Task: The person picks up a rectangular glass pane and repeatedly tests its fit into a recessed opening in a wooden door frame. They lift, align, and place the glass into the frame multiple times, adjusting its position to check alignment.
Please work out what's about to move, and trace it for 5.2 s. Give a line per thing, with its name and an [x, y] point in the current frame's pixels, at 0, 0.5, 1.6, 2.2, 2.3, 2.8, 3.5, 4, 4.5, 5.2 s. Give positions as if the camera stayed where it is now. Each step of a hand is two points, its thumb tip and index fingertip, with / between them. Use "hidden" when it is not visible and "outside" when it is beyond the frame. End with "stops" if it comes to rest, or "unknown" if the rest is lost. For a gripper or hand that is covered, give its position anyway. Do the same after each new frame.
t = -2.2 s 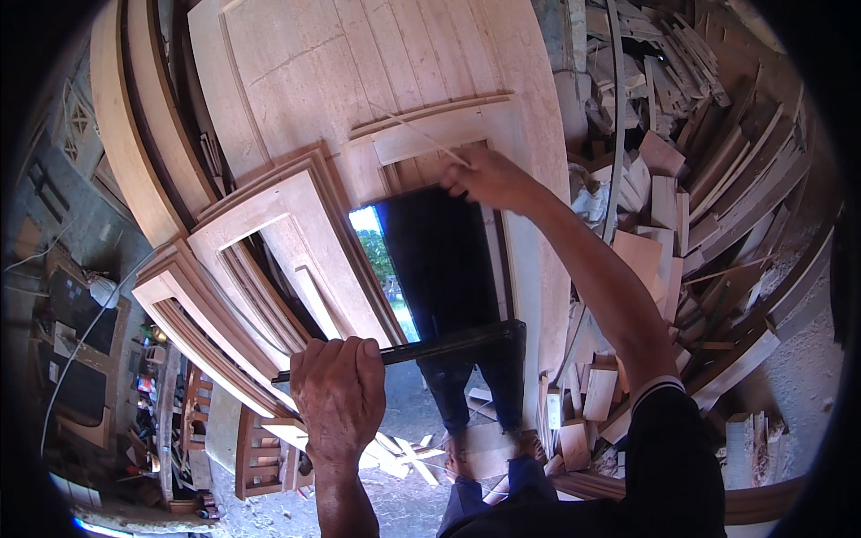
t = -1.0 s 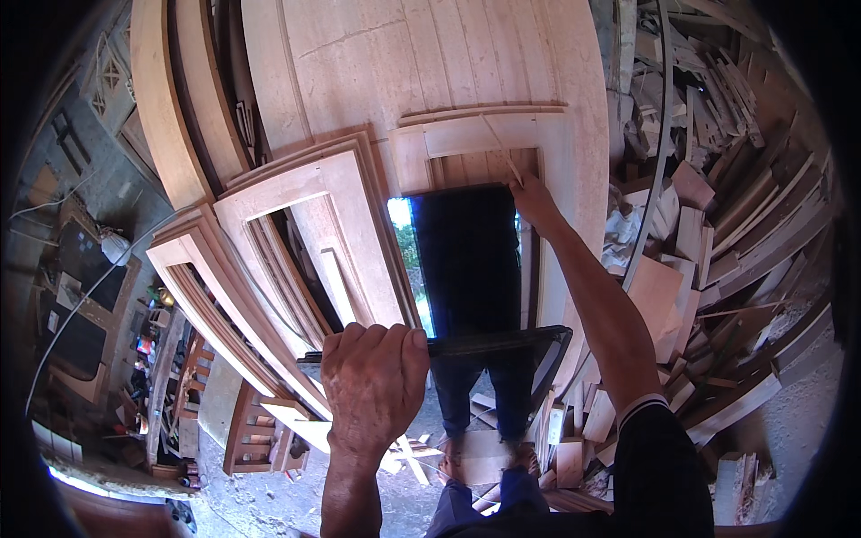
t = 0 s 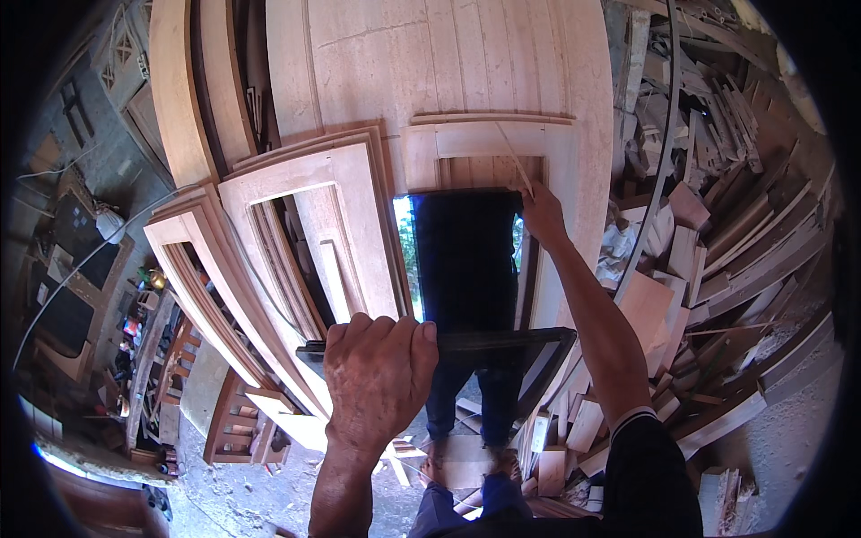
dark tinted rectangular glass pane: [455, 385] [450, 379] [473, 383] [491, 383] [485, 386] [486, 386] [468, 380] [460, 380] [457, 377] [490, 383]
thin flat wooden strip: [515, 159] [514, 158] [476, 193] [530, 176] [535, 189] [524, 184] [513, 176] [512, 170] [514, 173] [542, 210]
left hand: [426, 326]/[408, 339] [429, 319]/[413, 335] [418, 325]/[404, 353] [399, 315]/[389, 342] [396, 313]/[387, 339] [392, 313]/[386, 337] [415, 312]/[403, 335] [423, 318]/[408, 333] [421, 316]/[407, 331] [404, 307]/[383, 336]
right hand: [525, 192]/[525, 191] [527, 193]/[528, 192] [519, 206]/[508, 199] [534, 202]/[532, 204] [542, 217]/[540, 222] [520, 206]/[517, 214] [510, 183]/[509, 185] [510, 182]/[511, 187] [510, 183]/[513, 191] [547, 228]/[534, 232]

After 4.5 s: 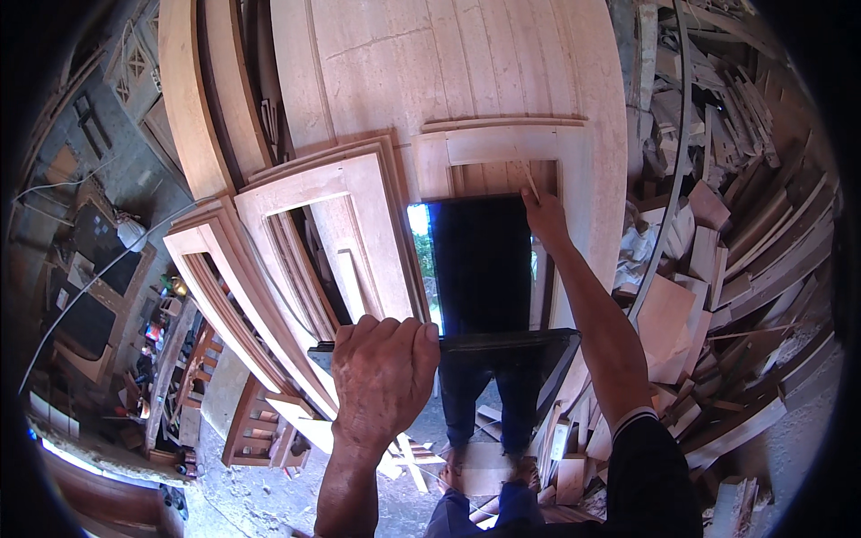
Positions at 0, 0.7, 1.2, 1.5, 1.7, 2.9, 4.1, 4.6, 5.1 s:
dark tinted rectangular glass pane: [464, 387] [458, 388] [455, 378] [463, 370] [464, 360] [472, 320] [488, 315] [487, 309] [490, 320]
thin flat wooden strip: [529, 178] [556, 215] [613, 304] [600, 301] [602, 286] [552, 220] [562, 208] [561, 203] [559, 201]
left hand: [428, 327]/[415, 341] [410, 318]/[391, 347] [418, 309]/[402, 337] [429, 290]/[415, 313] [437, 273]/[424, 293] [452, 209]/[442, 215] [485, 202]/[468, 195] [483, 201]/[463, 188] [480, 208]/[469, 195]
right hand: [524, 188]/[528, 196] [561, 234]/[549, 238] [583, 343]/[556, 325] [565, 338]/[549, 321] [566, 320]/[552, 312] [541, 247]/[534, 246] [551, 232]/[551, 226] [548, 229]/[543, 227] [550, 230]/[545, 230]

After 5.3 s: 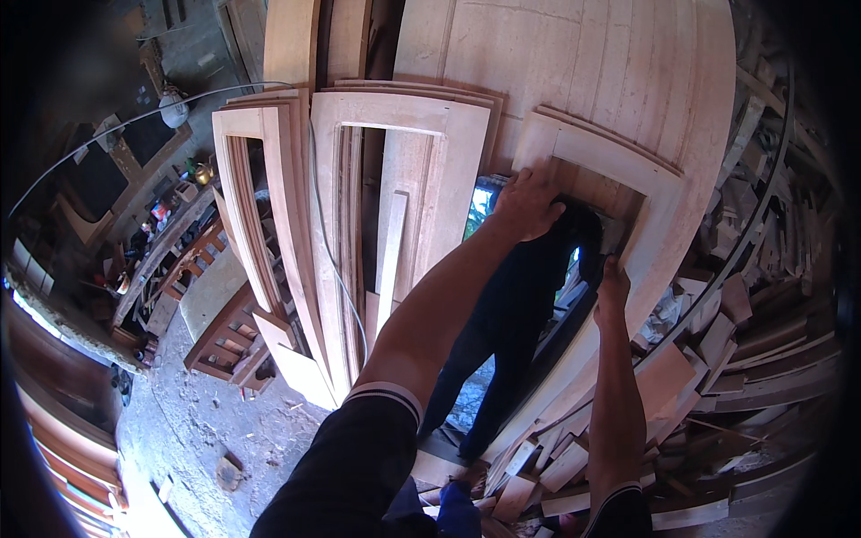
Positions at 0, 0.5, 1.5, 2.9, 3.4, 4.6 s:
dark tinted rectangular glass pane: [509, 323] [530, 312] [487, 318] [487, 318] [487, 318] [505, 319]
left hand: [563, 209]/[555, 192] [539, 316]/[537, 278] [333, 445]/[331, 433] [460, 426]/[457, 420] [402, 411]/[403, 404] [442, 313]/[432, 293]
right hand: [613, 256]/[606, 256] [636, 267]/[633, 255] [607, 364]/[607, 359] unknown

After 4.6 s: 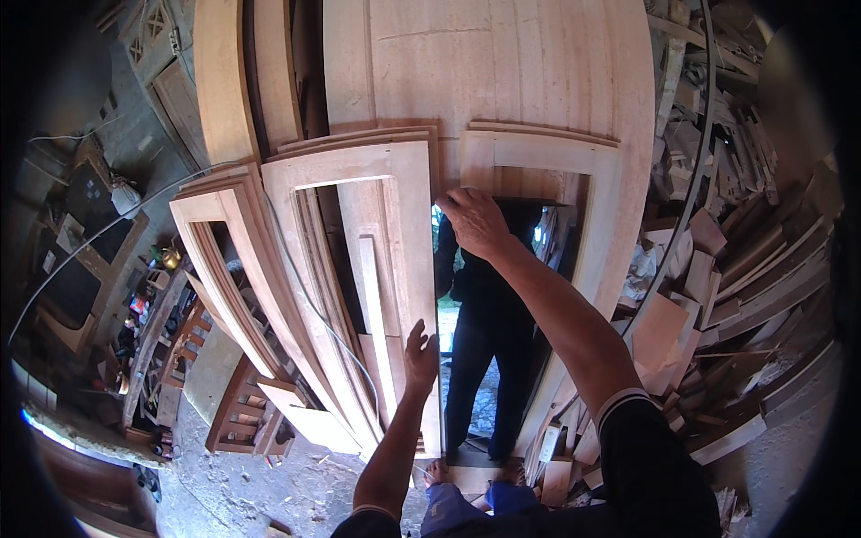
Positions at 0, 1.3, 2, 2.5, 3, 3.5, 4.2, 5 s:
left hand: [431, 338]/[416, 322] [462, 289]/[435, 268] [457, 281]/[432, 266] [457, 283]/[433, 266] [461, 284]/[436, 266] [462, 282]/[439, 265] [460, 281]/[440, 268] [460, 275]/[439, 266]
right hand: [455, 218]/[443, 207] [449, 216]/[440, 209] [559, 239]/[569, 228] [559, 238]/[568, 231] [570, 219]/[562, 235] [571, 221]/[562, 233] [577, 219]/[566, 232] [578, 221]/[571, 240]

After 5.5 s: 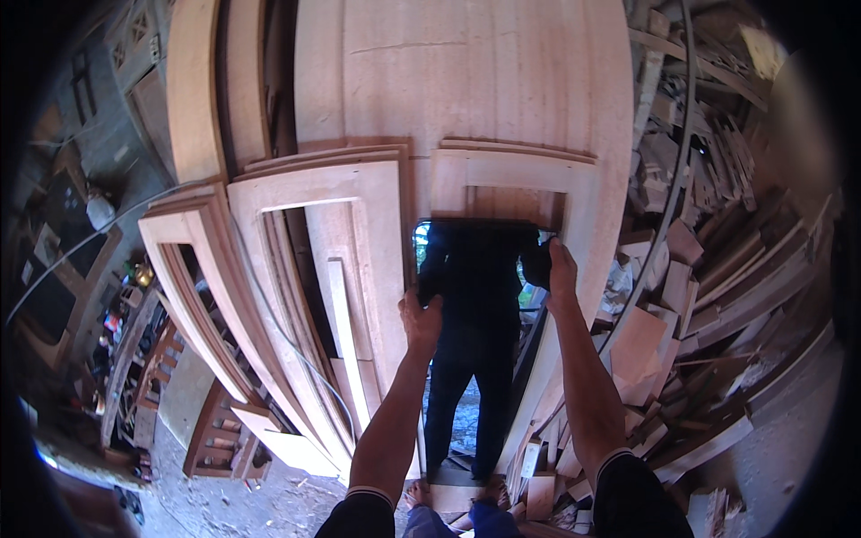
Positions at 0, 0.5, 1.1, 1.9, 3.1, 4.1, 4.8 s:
right hand: [552, 240]/[541, 244] [561, 235]/[549, 238] [565, 237]/[557, 244] [569, 241]/[562, 248] [568, 243]/[561, 254] [557, 243]/[549, 242] [552, 241]/[541, 242]

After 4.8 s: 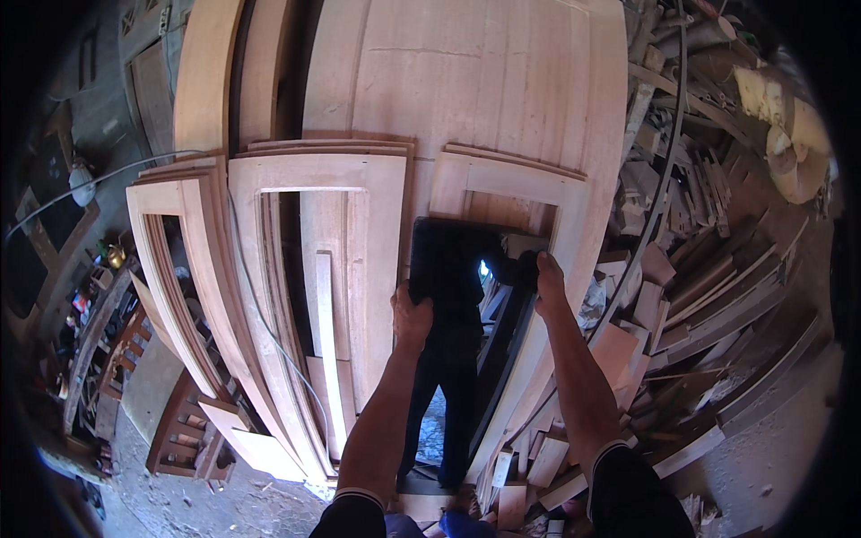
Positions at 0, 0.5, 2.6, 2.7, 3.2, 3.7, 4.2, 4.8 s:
dark tinted rectangular glass pane: [461, 350] [459, 352] [472, 348] [472, 347] [469, 340] [458, 356] [487, 393] [506, 439]
left hand: [426, 300]/[406, 282] [426, 303]/[403, 284] [441, 313]/[415, 289] [440, 311]/[414, 287] [418, 288]/[404, 290] [394, 318]/[400, 339] [408, 393]/[416, 399] [428, 453]/[430, 450]
right hand: [540, 253]/[529, 252] [539, 254]/[531, 253] [554, 264]/[548, 268] [554, 259]/[546, 266] [560, 255]/[543, 260] [580, 287]/[564, 289] [618, 369]/[605, 353] [582, 443]/[616, 423]

